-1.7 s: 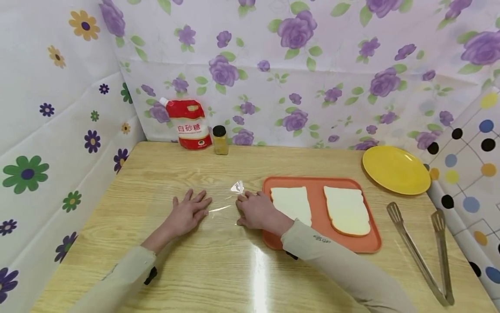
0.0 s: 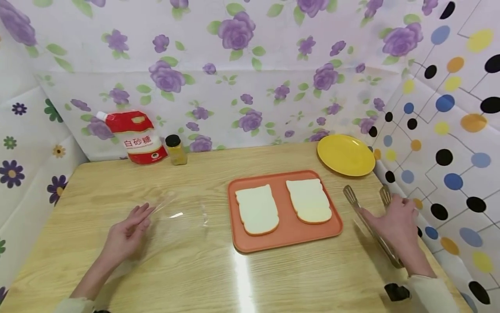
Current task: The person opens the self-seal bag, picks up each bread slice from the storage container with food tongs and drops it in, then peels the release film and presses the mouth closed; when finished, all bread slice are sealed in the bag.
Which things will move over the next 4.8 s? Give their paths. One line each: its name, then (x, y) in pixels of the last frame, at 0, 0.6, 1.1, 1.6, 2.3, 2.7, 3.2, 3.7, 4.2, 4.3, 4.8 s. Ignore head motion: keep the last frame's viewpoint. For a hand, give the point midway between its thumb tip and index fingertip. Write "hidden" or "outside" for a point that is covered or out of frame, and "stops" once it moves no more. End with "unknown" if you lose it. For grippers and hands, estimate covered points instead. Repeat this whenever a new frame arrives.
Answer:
metal food tongs: (380, 226) (381, 227) (373, 227) (340, 244) (330, 243) (329, 243) (329, 242) (329, 242) (329, 246) stops
right hand: (367, 204) (371, 212) (360, 209) (329, 225) (322, 226) (320, 228) (319, 230) (318, 232) (319, 230) (319, 233) (318, 238)

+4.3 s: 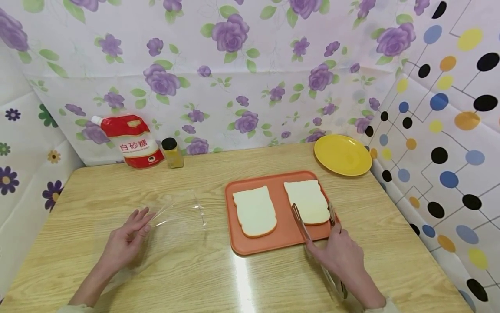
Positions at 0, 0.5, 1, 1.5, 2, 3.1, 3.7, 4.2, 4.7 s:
clear self-seal plastic bag: (157, 233) (157, 233) (157, 232) (158, 231) (160, 231) (165, 230) stops
metal food tongs: (325, 247) (326, 247) (323, 233) (281, 222) (258, 215) (225, 218) (215, 223) (209, 224) (205, 226)
white bread slice: (307, 202) (309, 195) (289, 188) (228, 205) (206, 217) (174, 229) (166, 233) (160, 235) (158, 233)
left hand: (153, 219) (152, 219) (153, 219) (155, 219) (154, 218) (162, 219) (166, 218) (167, 219) (169, 220)
right hand: (316, 233) (316, 238) (312, 227) (270, 218) (250, 215) (220, 218) (209, 221) (201, 223) (197, 225)

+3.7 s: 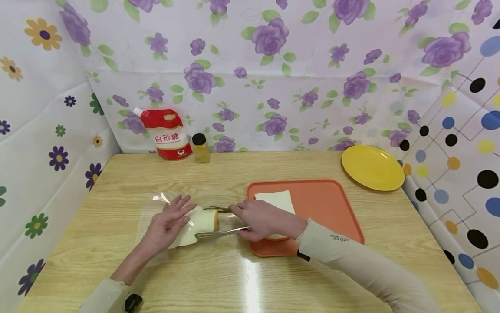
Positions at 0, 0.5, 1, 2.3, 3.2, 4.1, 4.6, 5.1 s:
metal food tongs: (237, 221) (231, 222) (228, 223) (244, 220) (303, 260) (288, 261) (287, 261) (292, 260)
white bread slice: (191, 225) (186, 226) (184, 224) (183, 239) stops
right hand: (232, 219) (225, 220) (220, 221) (233, 221) (292, 243) (282, 243) (281, 246) (286, 242)

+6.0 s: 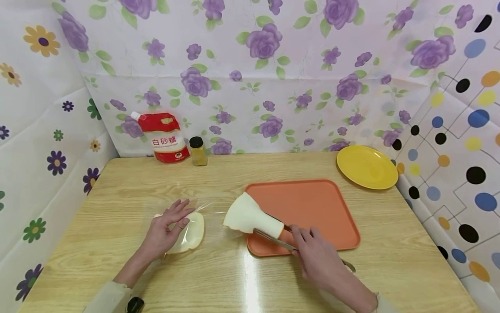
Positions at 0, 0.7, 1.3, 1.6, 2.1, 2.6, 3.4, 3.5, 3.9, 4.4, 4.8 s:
metal food tongs: (301, 244) (303, 224) (282, 221) (268, 220) (251, 220) (240, 221) (229, 223) (228, 223) (227, 222) (233, 221) (248, 218)
white bread slice: (251, 217) (249, 215) (229, 222) (216, 224) (202, 226) (195, 228) (188, 228) stops
right hand: (287, 237) (288, 222) (270, 220) (257, 220) (240, 218) (230, 220) (220, 222) (220, 222) (219, 220) (221, 220) (236, 217)

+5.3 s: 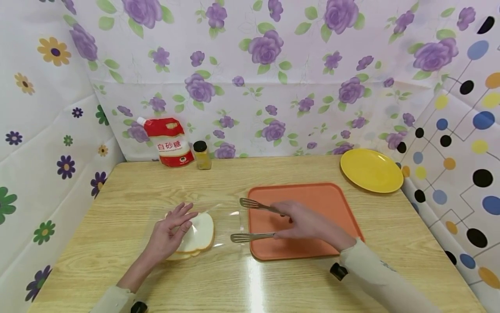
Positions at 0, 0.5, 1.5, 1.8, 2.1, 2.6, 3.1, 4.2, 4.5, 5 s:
metal food tongs: (279, 224) (319, 226) (389, 241) (402, 244) (410, 247) (410, 249) (407, 249) stops
right hand: (267, 219) (307, 219) (374, 230) (386, 232) (396, 234) (397, 235) (394, 235) (250, 261) (225, 256) (216, 246)

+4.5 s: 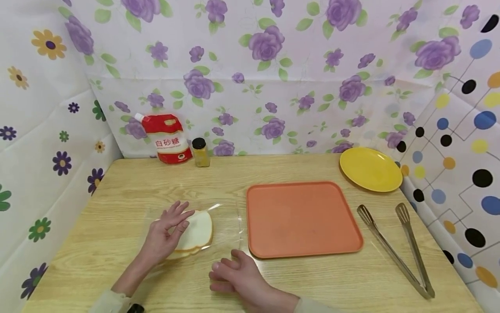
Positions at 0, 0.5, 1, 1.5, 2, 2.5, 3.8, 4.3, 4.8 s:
clear self-seal plastic bag: (194, 229) (192, 230) (192, 230) (191, 233) (190, 232) (191, 233) (199, 241) (224, 212) (249, 222)
white bread slice: (183, 251) (183, 251) (183, 251) (183, 251) (180, 253) (180, 255) (206, 261) (226, 207) (249, 216)
white bread slice: (189, 231) (189, 231) (189, 231) (189, 231) (188, 232) (188, 232) (196, 246) (225, 222) (248, 235)
left hand: (190, 216) (193, 219) (195, 223) (188, 194) (206, 190) (214, 198) (186, 192) (177, 189) (202, 200)
right hand: (223, 255) (215, 244) (212, 242) (216, 244) (218, 244) (217, 244) (240, 223) (265, 192) (294, 191)

